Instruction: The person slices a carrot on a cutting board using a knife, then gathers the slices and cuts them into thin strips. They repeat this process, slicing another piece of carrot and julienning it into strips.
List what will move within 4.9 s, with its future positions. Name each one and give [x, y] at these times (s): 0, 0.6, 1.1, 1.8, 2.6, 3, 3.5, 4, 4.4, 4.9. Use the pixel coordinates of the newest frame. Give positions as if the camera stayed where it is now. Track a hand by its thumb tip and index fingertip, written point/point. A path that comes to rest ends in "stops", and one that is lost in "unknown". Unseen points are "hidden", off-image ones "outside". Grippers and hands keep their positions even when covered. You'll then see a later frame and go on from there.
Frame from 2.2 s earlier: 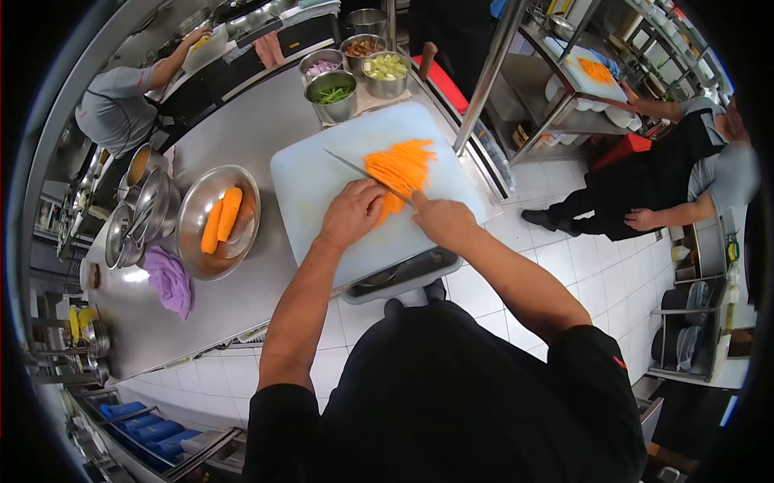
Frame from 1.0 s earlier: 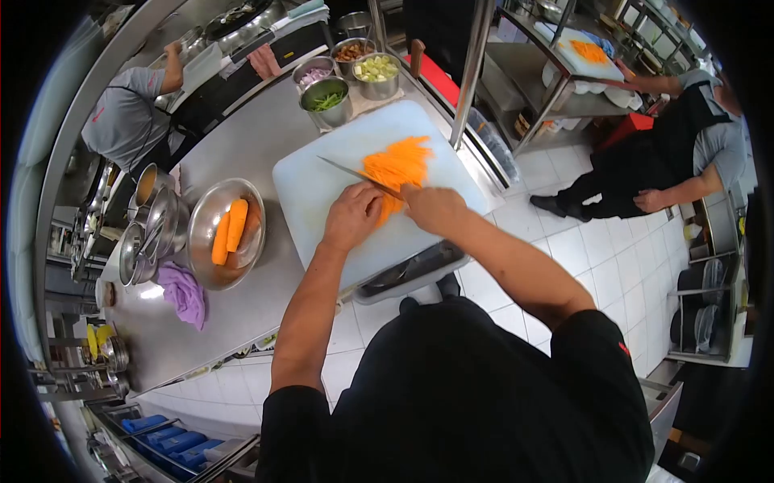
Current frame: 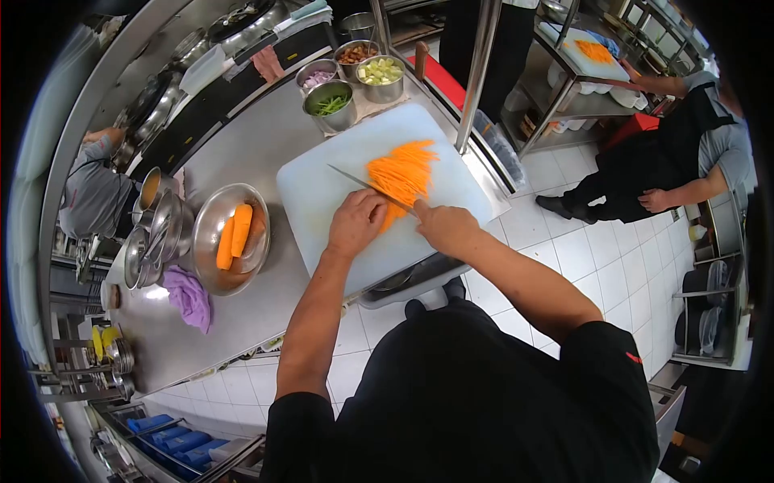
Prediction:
right hand: [417, 228]/[425, 215] [414, 209]/[415, 200] [420, 223]/[424, 211] [410, 220]/[420, 206] [410, 222]/[421, 209] [415, 227]/[424, 213] [411, 229]/[419, 216] [405, 223]/[414, 210] [402, 221]/[412, 206] [411, 224]/[418, 214]

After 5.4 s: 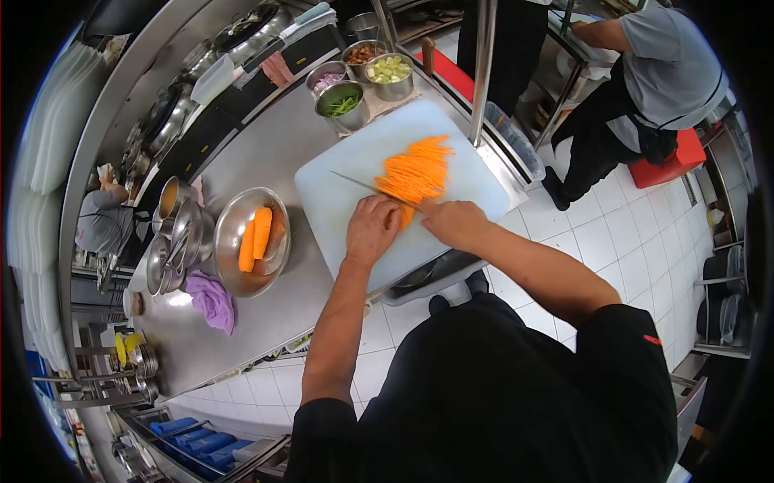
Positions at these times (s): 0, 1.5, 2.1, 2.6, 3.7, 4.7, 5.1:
stack of flat carrot slices: [405, 215] [396, 217] [395, 220] [401, 223] [388, 231] stops

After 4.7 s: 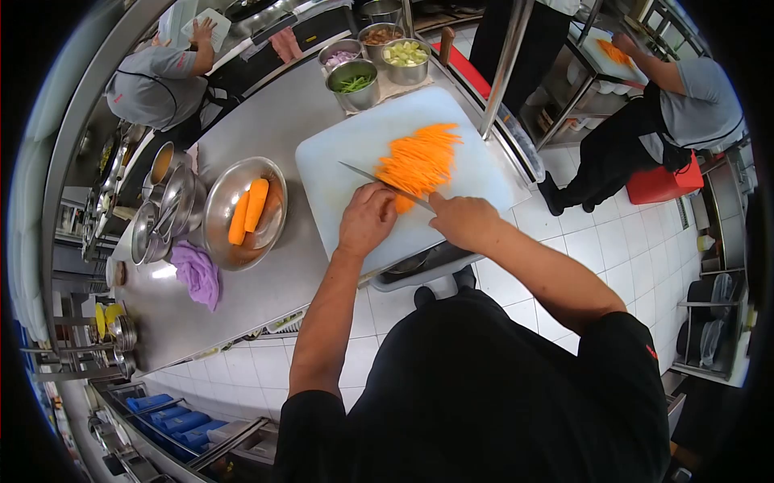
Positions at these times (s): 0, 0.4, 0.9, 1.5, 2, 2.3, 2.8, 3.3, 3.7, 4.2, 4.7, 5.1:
yellow-handled chef's knife: [400, 192] [398, 191] [389, 186] [406, 187] [422, 164] [421, 160] [425, 162] [431, 152] [422, 190] [426, 171] [417, 180] [419, 179]
stack of flat carrot slices: [402, 204] [405, 202] [411, 206] [408, 210] [412, 219] [415, 225] [415, 225] [415, 225] [391, 224] [376, 226] stops
pile of julienned carrot strips: [422, 158] [422, 158] [422, 158] [424, 155] [433, 145] stops
left hand: [388, 205]/[389, 195] [389, 204]/[389, 196] [389, 202]/[389, 195] [386, 201]/[384, 191] [410, 216]/[411, 210] [415, 210]/[409, 209] [412, 164]/[408, 165] [443, 208]/[447, 199] [371, 226]/[345, 194] [404, 222]/[379, 180] [409, 209]/[386, 181] [411, 207]/[385, 177]
right hand: [431, 221]/[439, 207] [431, 221]/[437, 207] [424, 218]/[431, 203] [440, 215]/[448, 198] [449, 199]/[459, 185] [449, 199]/[459, 185] [450, 198]/[460, 182] [454, 187]/[465, 176] [456, 215]/[467, 209] [455, 202]/[468, 188] [445, 210]/[456, 195] [445, 210]/[456, 195]

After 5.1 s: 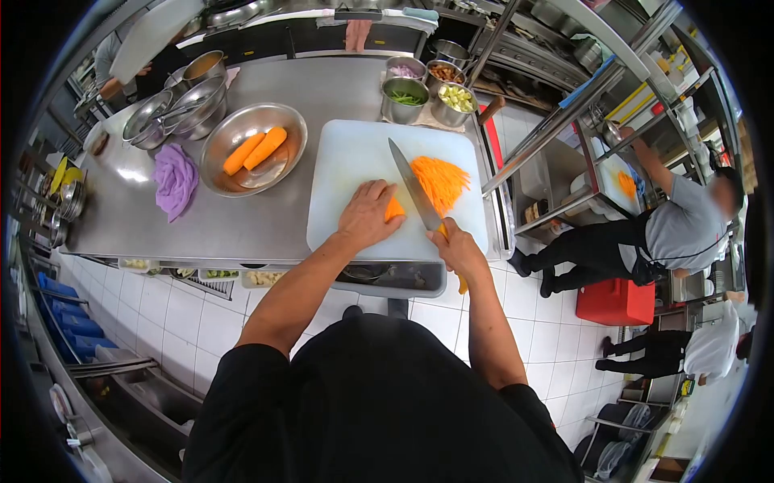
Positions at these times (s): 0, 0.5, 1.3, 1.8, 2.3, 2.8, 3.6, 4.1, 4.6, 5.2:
yellow-handled chef's knife: [421, 199] [419, 201] [405, 199] [399, 198] [392, 193] [388, 189] [390, 188] [395, 198] [386, 194] [392, 199]
stack of flat carrot slices: [392, 208] [379, 208] [382, 208] [382, 207] [374, 206] [375, 208] [375, 202] stops
left hand: [402, 219]/[393, 183] [385, 227]/[379, 180] [382, 224]/[380, 187] [382, 211]/[389, 204] [381, 211]/[390, 204] [380, 212]/[388, 205] [380, 212]/[386, 204] stops
right hand: [430, 233]/[443, 228] [432, 237]/[445, 221] [426, 235]/[437, 220] [418, 233]/[429, 223] [412, 238]/[424, 227] [407, 229]/[419, 217] [409, 226]/[421, 212] [411, 236]/[423, 222] [406, 238]/[417, 227] [411, 237]/[422, 222]

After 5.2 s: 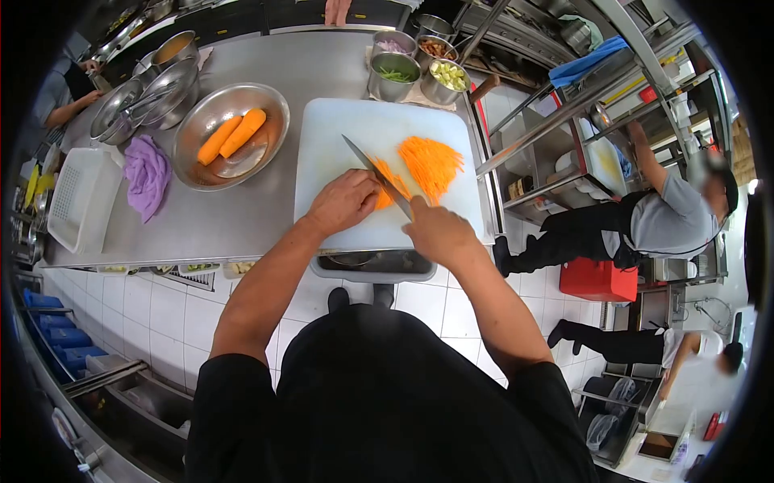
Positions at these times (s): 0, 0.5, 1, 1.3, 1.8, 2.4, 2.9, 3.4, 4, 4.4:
yellow-handled chef's knife: [387, 186] [377, 181] [378, 177] [375, 178] [381, 181] [393, 172] [374, 181] [376, 181] [370, 180] [369, 179]
right hand: [408, 227]/[419, 210] [398, 229]/[410, 216] [398, 220]/[410, 205] [397, 227]/[407, 210] [402, 219]/[413, 207] [413, 215]/[425, 201] [394, 227]/[405, 214] [397, 221]/[409, 207] [391, 227]/[403, 215] [388, 224]/[400, 211]

